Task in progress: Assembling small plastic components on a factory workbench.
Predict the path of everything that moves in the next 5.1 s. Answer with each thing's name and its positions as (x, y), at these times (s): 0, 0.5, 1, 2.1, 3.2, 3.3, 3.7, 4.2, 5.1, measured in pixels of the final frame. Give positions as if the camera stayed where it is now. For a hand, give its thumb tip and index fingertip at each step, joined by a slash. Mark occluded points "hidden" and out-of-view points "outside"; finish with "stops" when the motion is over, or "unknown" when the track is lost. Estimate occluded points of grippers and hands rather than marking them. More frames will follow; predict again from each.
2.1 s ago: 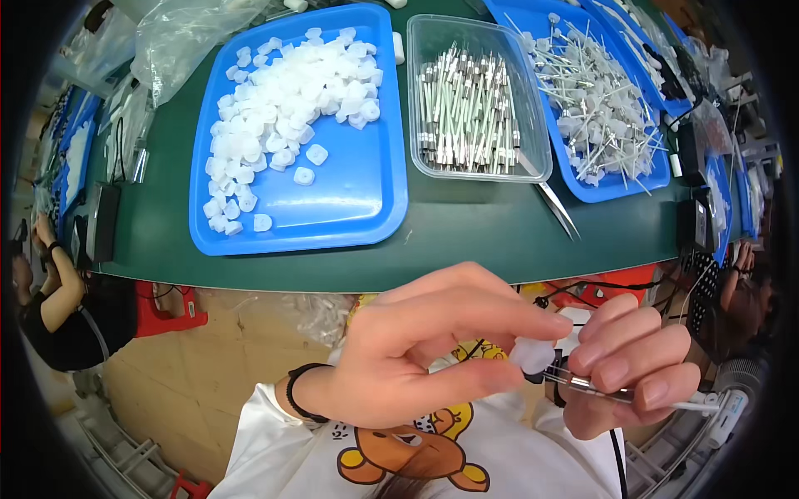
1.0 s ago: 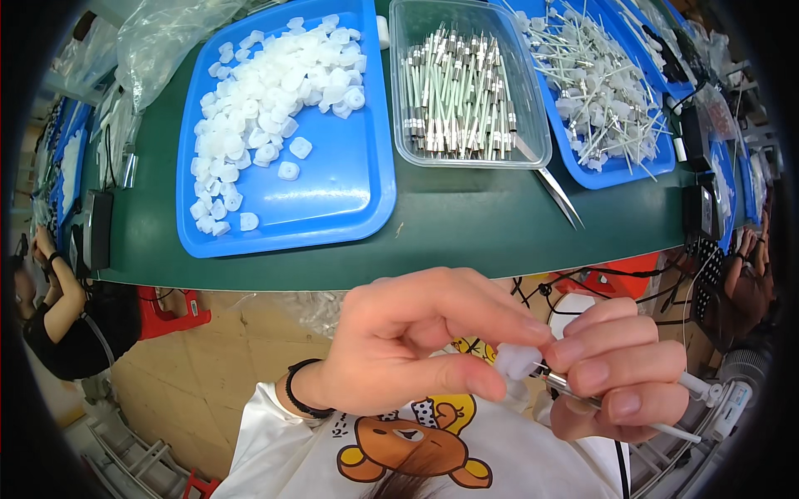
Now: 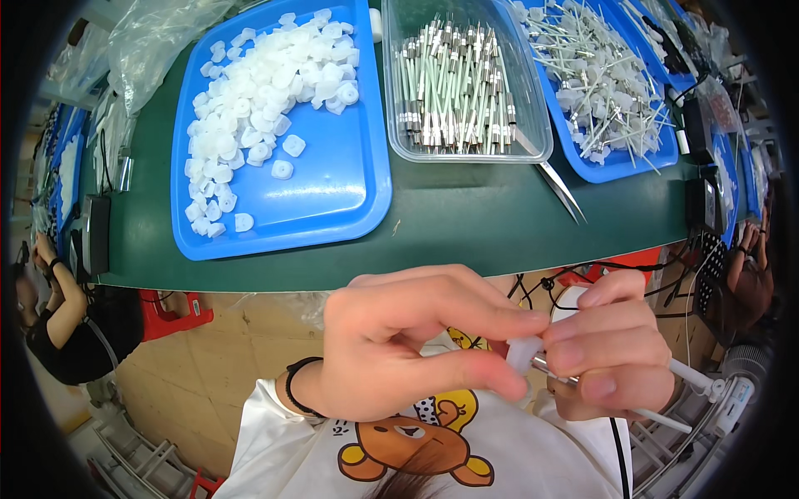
translucent white plastic cap: (524, 354) (504, 301) (543, 298) (534, 332) hidden hidden hidden hidden hidden
pale green wire with metal connector: (587, 388) (588, 361) (598, 266) (569, 279) hidden hidden hidden hidden hidden
left hand: (508, 406)/(514, 324) (495, 325)/(502, 289) (512, 315)/(518, 263) (490, 328)/(498, 314) (283, 181)/(283, 168) (281, 181)/(281, 170) (290, 184)/(289, 171) (294, 182)/(294, 172) (296, 181)/(297, 176)
right hand: (536, 368)/(585, 389) (533, 334)/(552, 332) (573, 291)/(589, 251) (574, 308)/(554, 264) (627, 81)/(633, 53) (552, 49)/(541, 16) (461, 37)/(436, 38) outside outside

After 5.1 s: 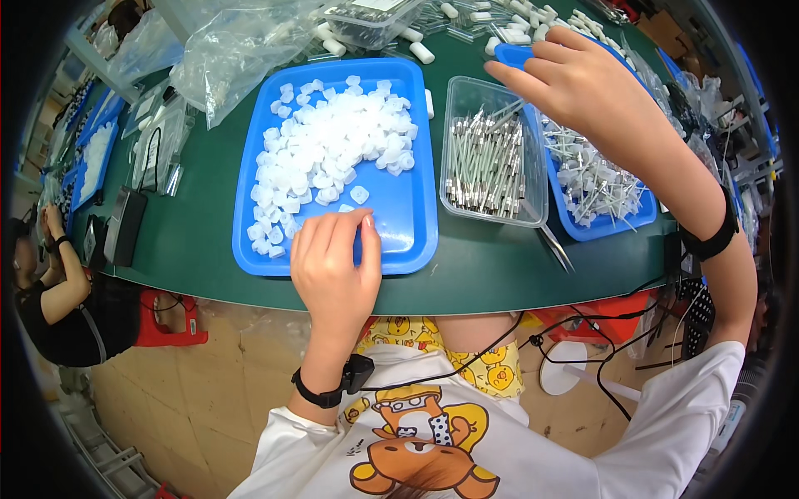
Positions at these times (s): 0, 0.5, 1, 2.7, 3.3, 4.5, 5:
translucent white plastic cap: (346, 210) (346, 210) (346, 210) (346, 210) (346, 210) (417, 222) (530, 313)
pale green wire with metal connector: hidden hidden hidden hidden hidden (651, 267) (637, 319)
pale green wire with metal connector: hidden hidden hidden hidden hidden (648, 257) (645, 293)
small bunch of pale green wires: hidden (540, 72) (517, 127) hidden hidden hidden hidden
right hand: (559, 88)/(510, 65) (585, 89)/(583, 80) (565, 126)/(559, 111) (493, 135)/(493, 130) (495, 119)/(482, 109) (650, 279)/(631, 257) (611, 334)/(618, 301)

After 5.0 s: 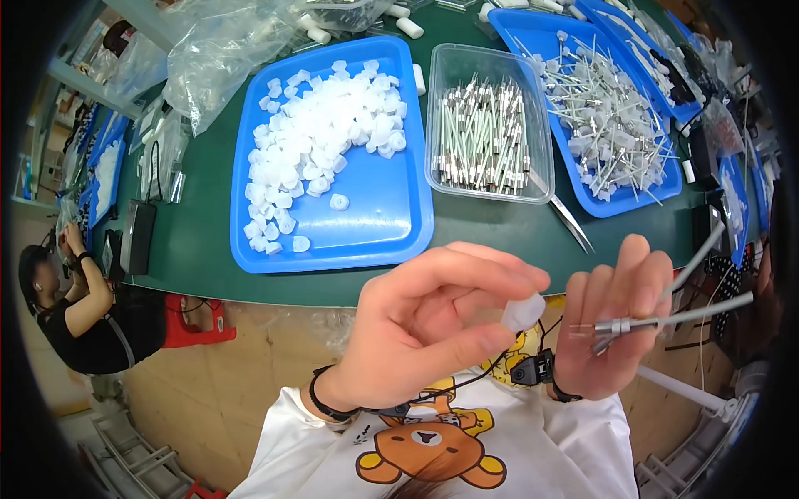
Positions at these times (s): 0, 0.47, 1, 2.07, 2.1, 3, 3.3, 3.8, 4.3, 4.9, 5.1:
translucent white plastic cap: (523, 312) (527, 333) (524, 341) (506, 336) (506, 336) (511, 349) (516, 344) (522, 360) (521, 371) (533, 287) (541, 295)
pale green wire with metal connector: (657, 322) (634, 377) (615, 380) (601, 363) (601, 363) (582, 385) (577, 382) (585, 389) (585, 383) (567, 235) (561, 243)
pale green wire with metal connector: (668, 289) (650, 348) (635, 355) (622, 337) (622, 336) (605, 362) (603, 364) (603, 376) (601, 368) (552, 237) (549, 240)
left hand: (508, 334)/(505, 282) (499, 351)/(537, 300) (497, 355)/(537, 304) (479, 347)/(516, 303) (478, 347)/(517, 304) (503, 382)/(503, 328) (509, 373)/(504, 326) (513, 383)/(505, 341) (510, 377)/(505, 344) (508, 314)/(516, 254) (511, 321)/(520, 265)
right hand: (622, 343)/(636, 296) (550, 415)/(604, 355) (535, 394)/(591, 347) (557, 359)/(570, 333) (556, 359)/(569, 333) (492, 397)/(544, 362) (494, 394)/(545, 361) (493, 397)/(547, 372) (513, 395)/(547, 364) (563, 246)/(533, 251) (564, 247)/(530, 261)

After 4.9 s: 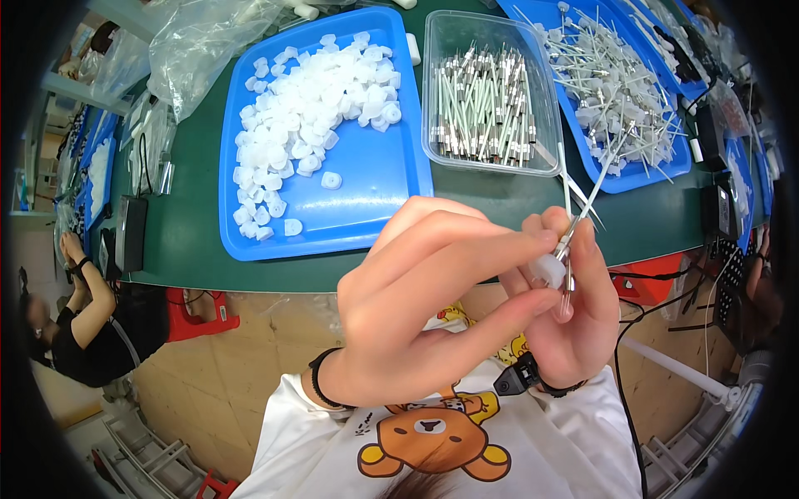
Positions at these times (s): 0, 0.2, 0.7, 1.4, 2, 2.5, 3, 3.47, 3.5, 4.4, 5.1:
translucent white plastic cap: (548, 271) (556, 280) (557, 296) (532, 326) hidden hidden hidden hidden hidden hidden hidden
translucent white plastic cap: (331, 180) (331, 180) (331, 180) (331, 180) (331, 180) (352, 185) (461, 356) (475, 377) (478, 378) (476, 358) (476, 333)
pale green wire with metal connector: (584, 212) (579, 222) (567, 234) (579, 262) hidden hidden hidden hidden hidden hidden hidden
pale green wire with metal connector: (568, 215) (565, 218) (554, 230) (570, 258) (697, 81) (590, 275) (614, 389) (591, 425) (593, 425) (560, 434) (554, 412)
left hand: (521, 301)/(530, 235) (524, 309)/(536, 247) (514, 308)/(524, 287) (510, 317)/(513, 292) (341, 197)/(326, 176) (367, 206)/(362, 177) (479, 376)/(476, 338) (493, 404)/(450, 349) (494, 404)/(450, 349) (480, 397)/(436, 343) (481, 375)/(437, 322)
right hand: (580, 225)/(547, 229) (581, 226)/(544, 241) (574, 234)/(541, 269) (555, 296)/(545, 296) (678, 88)/(690, 89) (554, 296)/(566, 258) (536, 413)/(605, 373) (523, 451)/(588, 410) (522, 450)/(587, 410) (497, 434)/(556, 412) (500, 410)/(545, 384)

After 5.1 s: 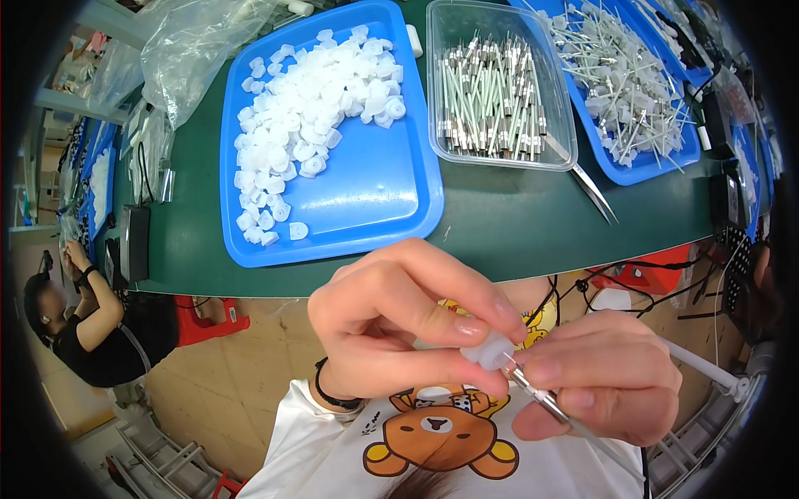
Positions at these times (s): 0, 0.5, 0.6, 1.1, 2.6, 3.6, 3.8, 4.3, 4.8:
translucent white plastic cap: (492, 352) (492, 354) (499, 362) (521, 395) (555, 341) (552, 291) (563, 306) (533, 349) (655, 102)
pale green wire with metal connector: (569, 420) (575, 414) (582, 417) (587, 427) (575, 285) (598, 242) (580, 248) (572, 283) (701, 130)
left hand: (495, 384)/(450, 335) (493, 388)/(462, 340) (496, 392)/(468, 349) (505, 404)/(493, 384) (540, 333)/(525, 316) (522, 314)/(541, 242) (532, 344)/(547, 271) (522, 334)/(509, 326) (449, 244)/(423, 189)
right hand: (515, 416)/(561, 397) (516, 420)/(570, 396) (519, 426)/(577, 397) (524, 436)/(584, 407) (570, 293)/(566, 287) (601, 241)/(579, 252) (593, 244)/(564, 266) (552, 304)/(541, 295) (662, 125)/(660, 102)

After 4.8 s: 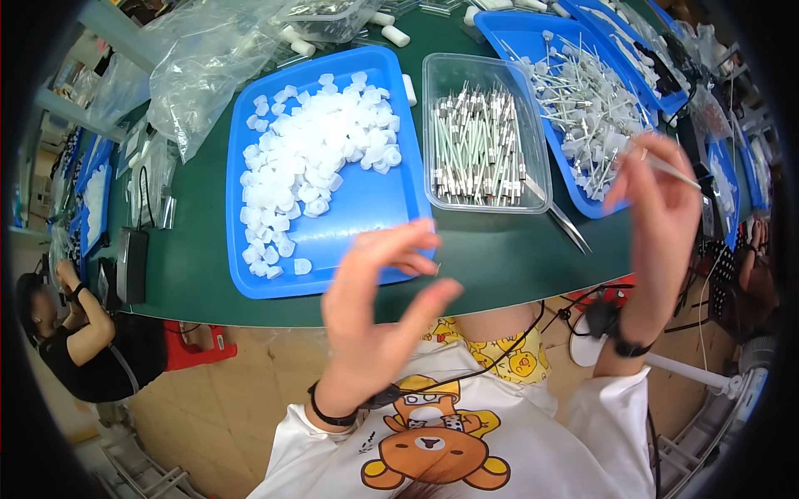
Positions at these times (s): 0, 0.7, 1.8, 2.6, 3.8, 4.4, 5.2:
pair of pale green wires with metal connectors: hidden hidden hidden hidden (697, 229) (637, 273) (596, 279)
translucent white plastic cap: hidden hidden hidden hidden hidden (310, 213) (477, 291)
left hand: (439, 279)/(418, 234) (351, 257)/(350, 247) unknown
right hand: (625, 165)/(624, 143) (513, 176)/(488, 170) (510, 118)/(494, 103) (483, 143)/(464, 134) (712, 221)/(685, 211) (644, 280)/(617, 267) (569, 291)/(576, 271)

